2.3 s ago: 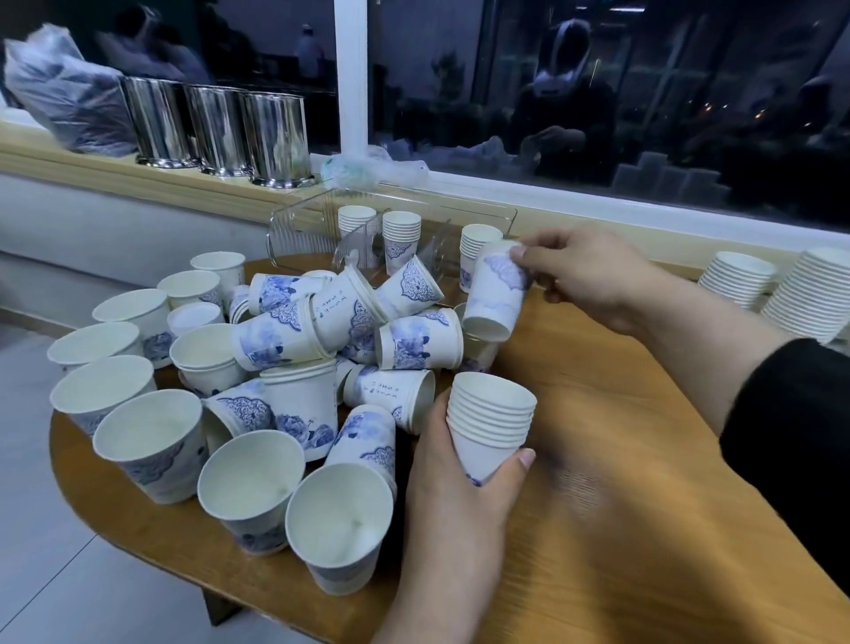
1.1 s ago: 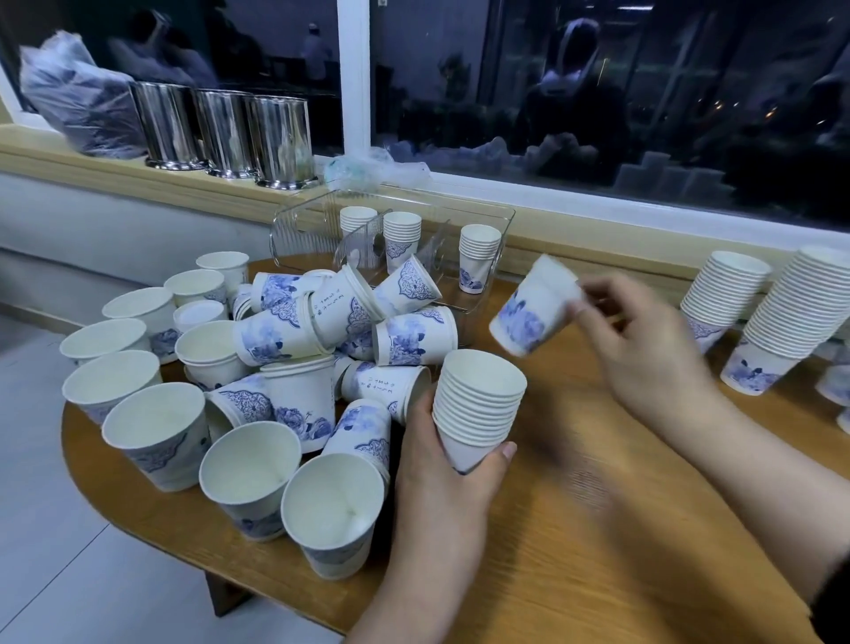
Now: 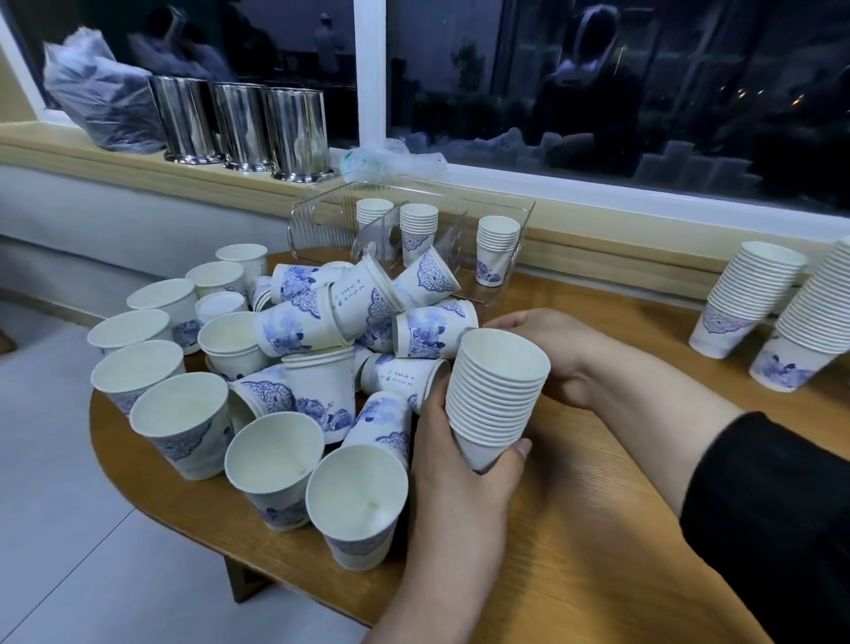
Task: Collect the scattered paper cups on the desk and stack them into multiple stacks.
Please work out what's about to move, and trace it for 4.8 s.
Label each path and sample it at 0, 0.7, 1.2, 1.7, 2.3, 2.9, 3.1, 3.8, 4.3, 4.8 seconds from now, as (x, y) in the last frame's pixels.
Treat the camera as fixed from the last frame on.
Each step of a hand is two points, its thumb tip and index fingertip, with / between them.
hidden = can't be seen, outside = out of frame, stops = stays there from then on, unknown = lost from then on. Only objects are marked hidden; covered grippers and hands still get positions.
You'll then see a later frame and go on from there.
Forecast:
stack of paper cups: (491, 398) (530, 417) (584, 405) (650, 394) (620, 434) (620, 434) (620, 434) (620, 434) (620, 434) (619, 388)
blue-patterned paper cup: (436, 331) (528, 344) hidden hidden hidden hidden hidden hidden hidden hidden
blue-patterned paper cup: (357, 507) (357, 507) (357, 507) (357, 507) (357, 507) (347, 507) (358, 509) (396, 525) (422, 522) (467, 460)
blue-patterned paper cup: (381, 425) (381, 425) (381, 425) (381, 425) (381, 425) (381, 425) (398, 425) (514, 462) (446, 473) hidden
left hand: (526, 446)/(474, 368) (535, 450)/(489, 376) (562, 461)/(514, 369) (547, 451)/(541, 388) (415, 559)/(398, 519) (370, 549)/(333, 550) (379, 551)/(341, 553) (429, 568)/(369, 544) (473, 567)/(383, 400) (504, 491)/(455, 396)
right hand: (469, 340)/(472, 345) (562, 343)/(532, 333) (538, 436)/(560, 331) (601, 413)/(635, 359) (589, 475)/(618, 449) (392, 479)/(402, 426) (429, 458)/(423, 432) (572, 439)/(568, 452) (485, 418)/(484, 440) (557, 429)/(641, 369)

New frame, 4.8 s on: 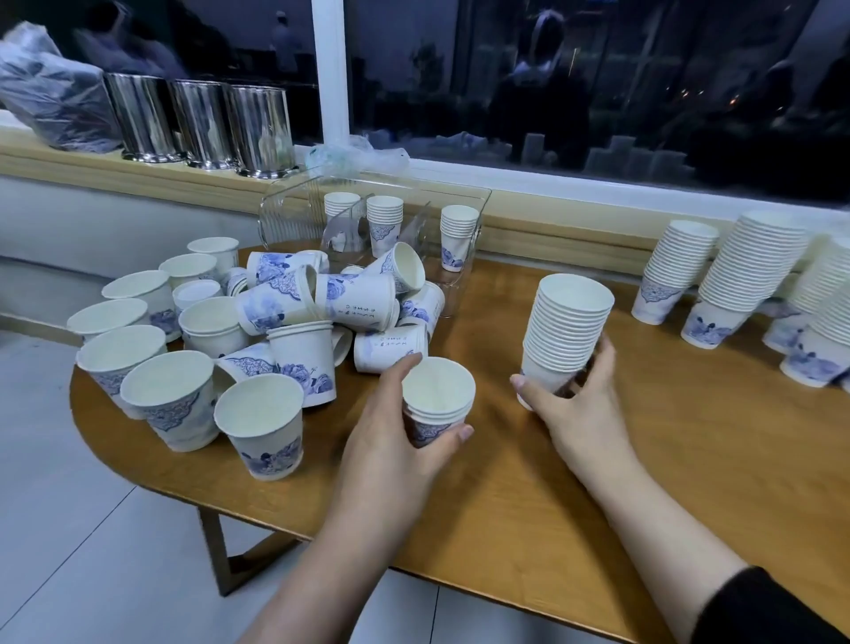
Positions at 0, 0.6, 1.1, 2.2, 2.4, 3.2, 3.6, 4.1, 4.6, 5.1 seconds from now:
stack of paper cups: (562, 341) (631, 307) (609, 293) stops
blue-patterned paper cup: (436, 412) (487, 377) (402, 375) (400, 397) (385, 386) (374, 382) (392, 385) (408, 389) (388, 377) (394, 373)
blue-patterned paper cup: (390, 349) (390, 349) (412, 333) (407, 350) hidden hidden hidden hidden hidden hidden
blue-patterned paper cup: (357, 301) (357, 301) (357, 301) (357, 301) (357, 301) (398, 329) (459, 292) (449, 331) hidden hidden
blue-patterned paper cup: (421, 308) (421, 308) (421, 308) (421, 308) (421, 308) (421, 308) (421, 308) (421, 308) (421, 308) (448, 323)
left hand: (469, 434)/(423, 357) (519, 395)/(474, 333) (443, 386)/(391, 322) (436, 403)/(383, 332) (426, 392)/(359, 328) (415, 383)/(352, 330) (426, 398)/(366, 326) (434, 408)/(390, 331) (423, 394)/(372, 325) (427, 390)/(372, 322)
right hand: (513, 384)/(582, 328) (593, 336)/(656, 305) (430, 354)/(422, 336) (440, 333)/(412, 331) (454, 314)/(444, 303) (388, 367)/(404, 335) (447, 324)/(467, 278) (443, 331)/(431, 294) (434, 307)/(458, 297) (448, 317)/(478, 297)

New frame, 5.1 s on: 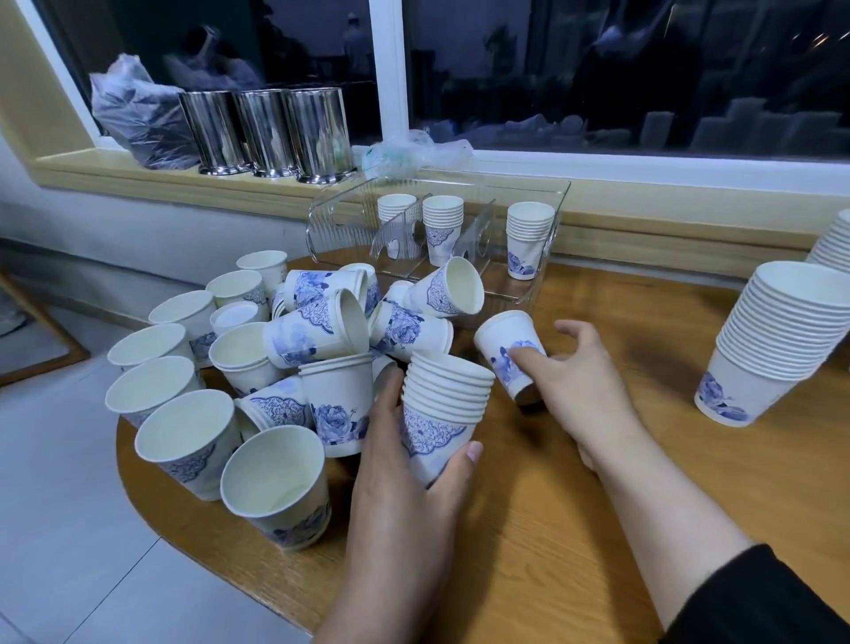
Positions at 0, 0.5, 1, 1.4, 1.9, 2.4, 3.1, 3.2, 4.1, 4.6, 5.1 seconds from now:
stack of paper cups: (770, 343) (770, 343) (770, 343) (770, 343) (770, 343) (770, 343) (770, 343) (770, 343) (770, 343) (770, 343) (789, 345)
blue-patterned paper cup: (440, 429) (468, 438) (431, 427) (432, 427) (439, 434) (422, 427) (462, 433) (480, 436) (725, 443) outside (822, 255)
blue-patterned paper cup: (513, 355) (548, 363) hidden hidden hidden hidden hidden hidden hidden hidden hidden
blue-patterned paper cup: (448, 289) (448, 289) (448, 289) (439, 281) (450, 339) hidden hidden hidden hidden hidden hidden
blue-patterned paper cup: (410, 332) (410, 332) (410, 332) (410, 332) (410, 332) (411, 329) (537, 280) (534, 331) hidden hidden hidden
left hand: (481, 454)/(412, 364) (498, 472)/(436, 368) (472, 458)/(399, 367) (471, 462)/(407, 365) (472, 468)/(407, 369) (471, 461)/(385, 374) (493, 476)/(428, 370) (511, 481)/(442, 371) (692, 507)/(642, 369) (682, 434)/(667, 348) (792, 421)/(707, 312)
right hand: (513, 346)/(552, 319) (524, 359)/(583, 258) (495, 333)/(481, 312) (461, 288)/(453, 290) (491, 333)/(463, 326) (456, 341)/(458, 350) (603, 263)/(580, 262) (594, 298)/(566, 297) (687, 475)/(747, 390) outside (820, 344)/(817, 311)

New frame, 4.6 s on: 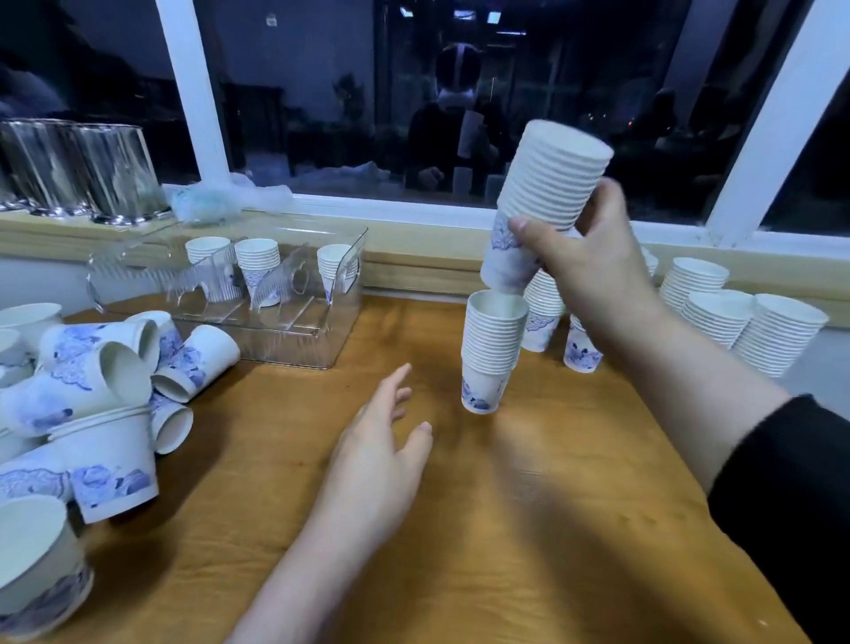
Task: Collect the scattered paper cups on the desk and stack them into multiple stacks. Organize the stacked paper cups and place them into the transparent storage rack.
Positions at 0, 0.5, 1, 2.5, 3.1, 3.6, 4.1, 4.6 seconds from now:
stack of paper cups: (490, 352) (493, 348) (456, 298) (448, 292) stops
blue-patterned paper cup: (538, 215) (502, 284) (456, 249) hidden hidden hidden hidden hidden
blue-patterned paper cup: (33, 564) (33, 564) (33, 564) (33, 564) (18, 559) (124, 536) (310, 449) (306, 401)
blue-patterned paper cup: (109, 462) (109, 462) (109, 462) (109, 462) (112, 453) (214, 417) (311, 422) hidden
left hand: (420, 426)/(407, 361) (502, 402)/(449, 329) (470, 335)/(443, 308) (209, 454)/(211, 426) (56, 584)/(2, 577) (165, 552)/(49, 471) (346, 475)/(272, 385) (355, 411)/(310, 355)
right hand: (516, 217)/(560, 180) (502, 346)/(510, 322) (479, 333)/(471, 314) (287, 499)/(289, 453) (85, 460)/(109, 402) (226, 410)/(227, 429) (360, 455)/(345, 421) (441, 429)/(438, 402)

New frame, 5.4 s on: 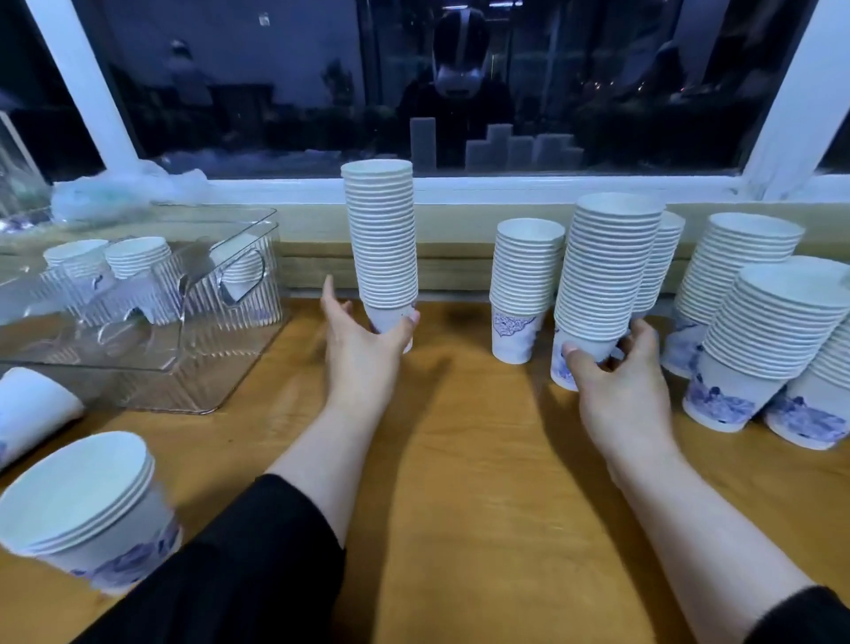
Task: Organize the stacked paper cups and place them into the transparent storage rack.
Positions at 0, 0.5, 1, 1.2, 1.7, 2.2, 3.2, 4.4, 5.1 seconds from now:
stack of paper cups: (388, 285) (375, 278) (354, 276) (353, 272) (349, 242) stops
tall stack of paper cups: (602, 292) (558, 277) (485, 269) (480, 266) (487, 254) stops
stack of paper cups: (657, 266) (657, 266) (657, 266) (657, 266) (657, 266) (632, 280) (574, 258) stops
stack of paper cups: (760, 348) (760, 348) (760, 348) (760, 348) (760, 348) (760, 348) (760, 348) (343, 320) (299, 309)
stack of paper cups: (817, 392) (817, 392) (817, 392) (817, 392) (817, 392) (817, 392) (817, 392) (484, 335) (403, 315)
left hand: (416, 313)/(329, 276) (410, 297)/(359, 269) (387, 296)/(340, 262) (384, 297)/(339, 261) (379, 286)/(313, 260) (529, 354)/(527, 318) (677, 378)/(635, 315) (382, 349)/(333, 314) (338, 335)/(287, 297)
right hand: (570, 343)/(614, 309) (532, 328)/(569, 294) (462, 321)/(494, 280) (456, 318)/(489, 278) (479, 320)/(519, 284) (587, 334)/(646, 300) outside (459, 376)/(509, 307) (383, 360)/(423, 293)

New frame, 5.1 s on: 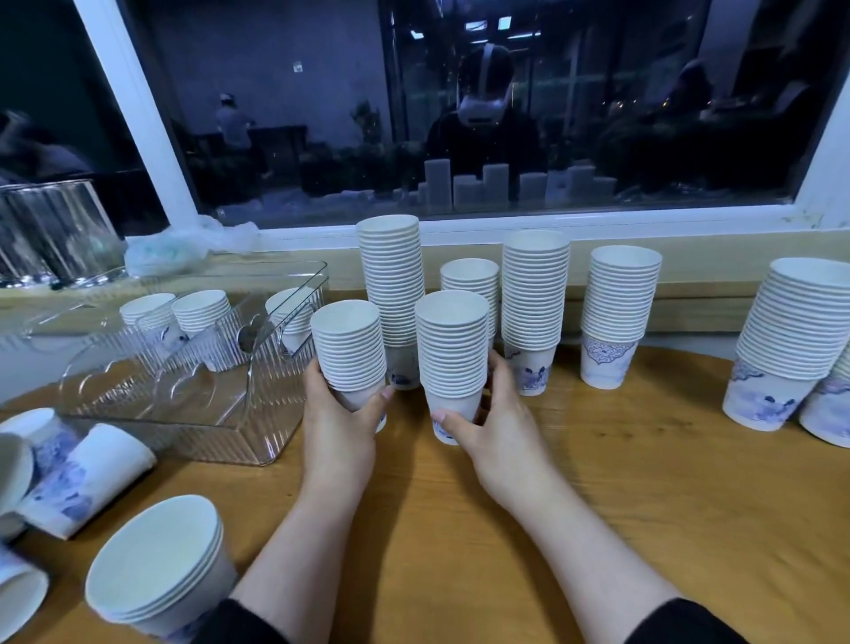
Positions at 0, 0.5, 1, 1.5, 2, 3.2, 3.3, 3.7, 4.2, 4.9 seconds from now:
blue-patterned paper cup: (166, 574) (166, 574) (166, 574) (166, 574) (166, 574) (166, 574) (166, 574) (166, 574) (174, 578) outside
stack of paper cups: (453, 367) (432, 363) stops
stack of paper cups: (786, 344) (786, 344) (786, 344) (795, 343) (712, 348) (559, 372) stops
short stack of paper cups: (831, 398) (831, 398) (831, 398) outside (787, 374) (633, 388) stops
left hand: (389, 388)/(340, 351) (387, 403)/(319, 348) (532, 422)/(511, 391) (816, 419)/(703, 336) (746, 402)/(693, 343) (552, 507)/(534, 483) (493, 564)/(477, 529) unknown
right hand: (435, 414)/(472, 345) (433, 413)/(465, 353) outside (830, 397)/outside (763, 403)/(802, 353) (603, 510)/(597, 503) (549, 554)/(547, 542) outside/(271, 627) (102, 610)/(148, 545) outside/(44, 631)

